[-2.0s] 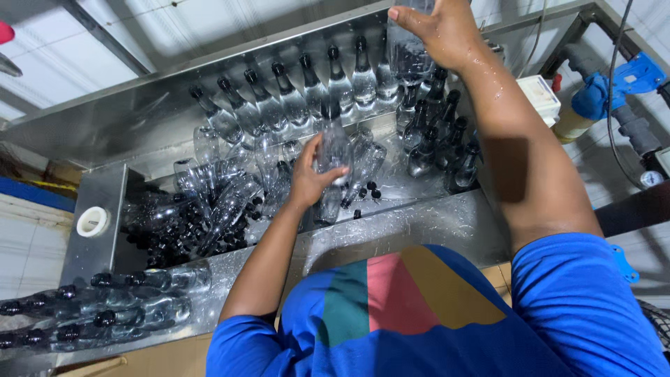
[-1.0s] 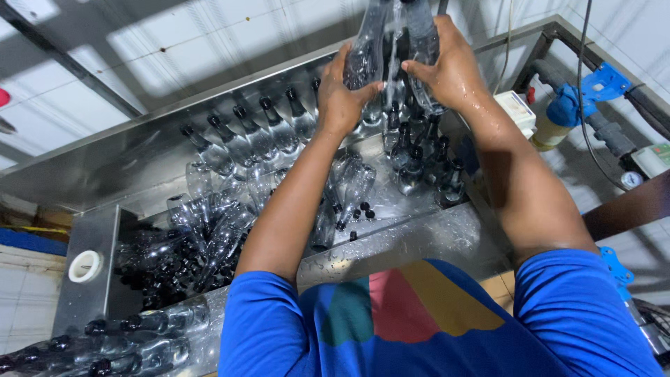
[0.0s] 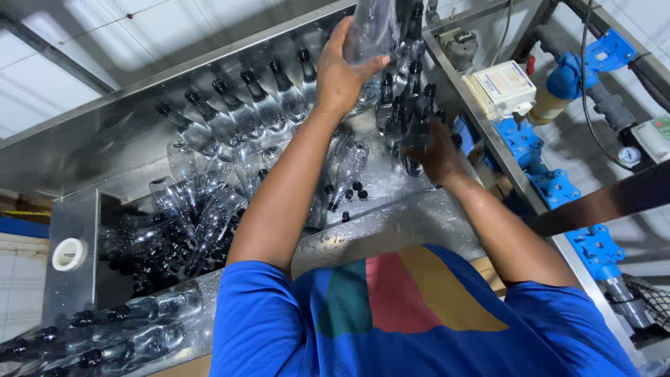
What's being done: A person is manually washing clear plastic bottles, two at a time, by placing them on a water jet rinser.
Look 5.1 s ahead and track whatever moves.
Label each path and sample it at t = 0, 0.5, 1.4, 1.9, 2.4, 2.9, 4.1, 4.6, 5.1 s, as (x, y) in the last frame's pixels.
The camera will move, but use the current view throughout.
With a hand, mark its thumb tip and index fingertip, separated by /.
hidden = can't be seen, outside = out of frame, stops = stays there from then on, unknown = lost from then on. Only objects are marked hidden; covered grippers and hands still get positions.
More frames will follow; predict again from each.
clear plastic bottle with black neck: (416, 141) (413, 161) (418, 173) stops
clear plastic bottle with black neck: (373, 26) (367, 36) (370, 38) (372, 40) (377, 43) (377, 27) (377, 18) (379, 13) (370, 10)
clear plastic bottle with black neck: (350, 171) (350, 171) (350, 171) (356, 171) (376, 185) (415, 130) (430, 20) (428, 5) outside
right hand: (400, 151)/(420, 123) (398, 177)/(419, 143) (349, 171)/(342, 164) (362, 174)/(351, 163) (369, 195)/(370, 187) (419, 157)/(437, 137) (406, 65)/outside (405, 65)/outside (410, 55)/outside

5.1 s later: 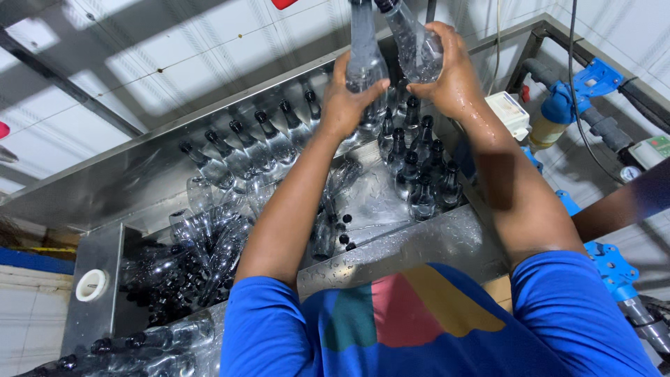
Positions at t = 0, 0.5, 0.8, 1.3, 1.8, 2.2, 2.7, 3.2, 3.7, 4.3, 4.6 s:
clear plastic bottle with black neck: (365, 58) (344, 70) (351, 75) (365, 135) (375, 142) (368, 151) stops
clear plastic bottle with black neck: (416, 44) (401, 48) (415, 52) (375, 65) (379, 64) (377, 65) (377, 59) (379, 72) (368, 65) stops
clear plastic bottle with black neck: (344, 174) (344, 174) (344, 174) (345, 169) (345, 165) (345, 163) (330, 135) (382, 130) (400, 102) (360, 197) (351, 200)
left hand: (400, 78)/(361, 41) (370, 98)/(332, 63) (377, 91)/(339, 55) (383, 146)/(358, 119) (388, 151)/(366, 134) (364, 178)/(343, 145) (343, 155)/(325, 129) (358, 114)/(414, 118) (376, 50)/(337, 16) (393, 48)/(360, 19) (391, 47)/(363, 9)
right hand: (406, 92)/(424, 24) (388, 91)/(407, 26) (402, 96)/(420, 30) (358, 102)/(376, 43) (362, 101)/(386, 44) (361, 100)/(384, 43) (362, 106)/(384, 48) (410, 94)/(408, 55) (406, 134)/(383, 80) (354, 220)/(364, 183) (356, 235)/(358, 208)

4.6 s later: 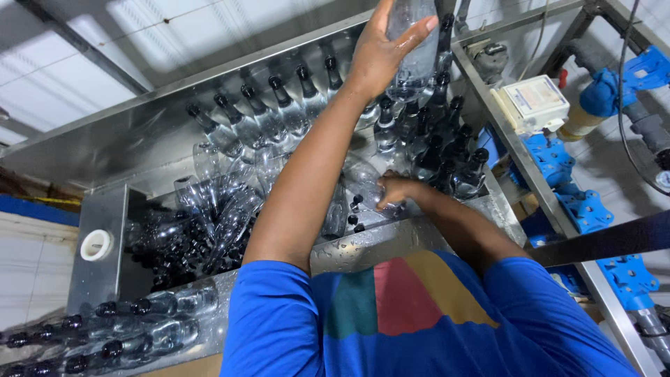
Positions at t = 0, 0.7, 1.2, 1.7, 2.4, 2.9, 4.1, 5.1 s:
clear plastic bottle with black neck: (412, 42) (410, 50) (415, 34) (415, 32) (396, 34) (389, 136) (396, 154) (396, 154)
clear plastic bottle with black neck: (365, 183) (372, 174) (453, 90) (475, 24) (466, 29) (410, 48) (409, 59) (420, 6)
clear plastic bottle with black neck: (335, 213) (335, 213) (335, 213) (335, 213) (335, 213) hidden (356, 176) (436, 82)
left hand: (443, 19)/outside (439, 22)/outside (447, 23)/outside (454, 61)/outside (416, 72)/(380, 22) (405, 160)/(385, 129) (359, 208)/(369, 207) (457, 3)/outside
right hand: (368, 220)/(371, 192) (362, 192)/(372, 173) (423, 144)/(464, 94) (450, 72)/outside (451, 79)/(485, 6) (381, 76)/outside (381, 73)/(419, 3) (426, 115)/(418, 38)

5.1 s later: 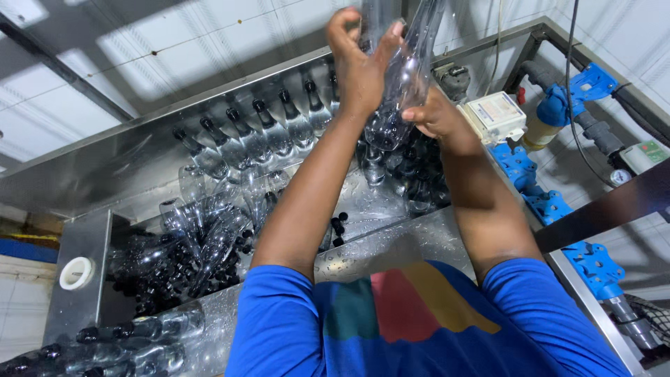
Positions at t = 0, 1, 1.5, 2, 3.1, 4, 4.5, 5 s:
clear plastic bottle with black neck: (378, 23) (384, 42) (384, 53) (387, 50) (352, 46) (370, 148) (382, 166) (388, 175)
clear plastic bottle with black neck: (401, 89) (424, 70) (427, 66) (428, 60) (409, 38) (376, 64) (375, 69) (383, 74)
left hand: (408, 20)/(367, 8) (413, 33)/outside (415, 35)/outside (414, 36)/(383, 9) (372, 61)/(343, 33) (394, 169)/(374, 158) (405, 198)/(382, 162) (327, 221)/(315, 199)
right hand: (394, 117)/(383, 53) (413, 105)/(436, 49) (406, 102)/(432, 41) (412, 98)/(435, 38) (384, 77)/(412, 11) (354, 93)/(380, 41) (363, 87)/(379, 51) (353, 94)/(381, 40)

